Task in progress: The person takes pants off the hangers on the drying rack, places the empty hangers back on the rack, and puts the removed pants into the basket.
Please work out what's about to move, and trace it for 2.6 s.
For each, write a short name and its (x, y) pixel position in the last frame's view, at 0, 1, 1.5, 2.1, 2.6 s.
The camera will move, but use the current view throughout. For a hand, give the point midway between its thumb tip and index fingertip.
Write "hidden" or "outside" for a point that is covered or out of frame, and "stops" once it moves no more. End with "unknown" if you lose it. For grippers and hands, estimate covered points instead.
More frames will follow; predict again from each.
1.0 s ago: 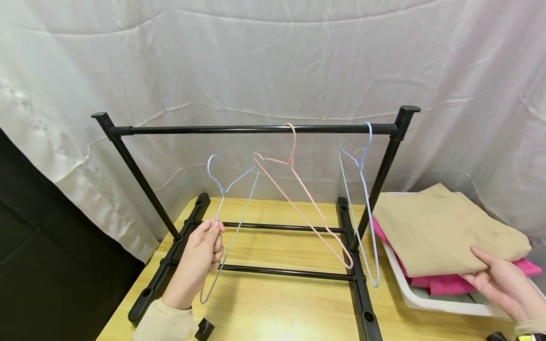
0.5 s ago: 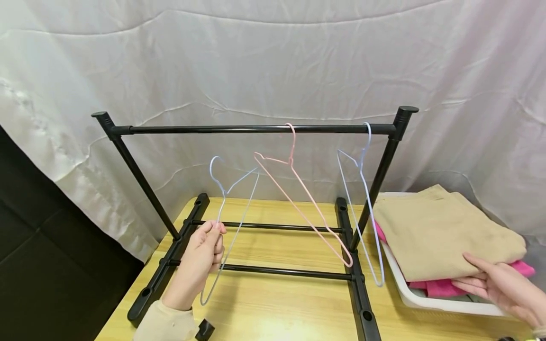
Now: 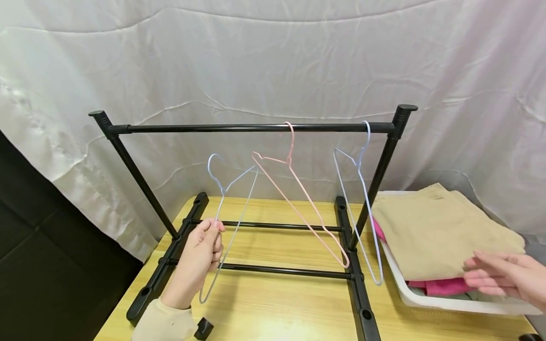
light blue wire hanger: (228, 215) (224, 209) (215, 194) (217, 177) (219, 182)
left hand: (223, 227) (218, 221) (211, 207) (216, 184) (219, 187)
right hand: (470, 257) (380, 175) (373, 179) stops

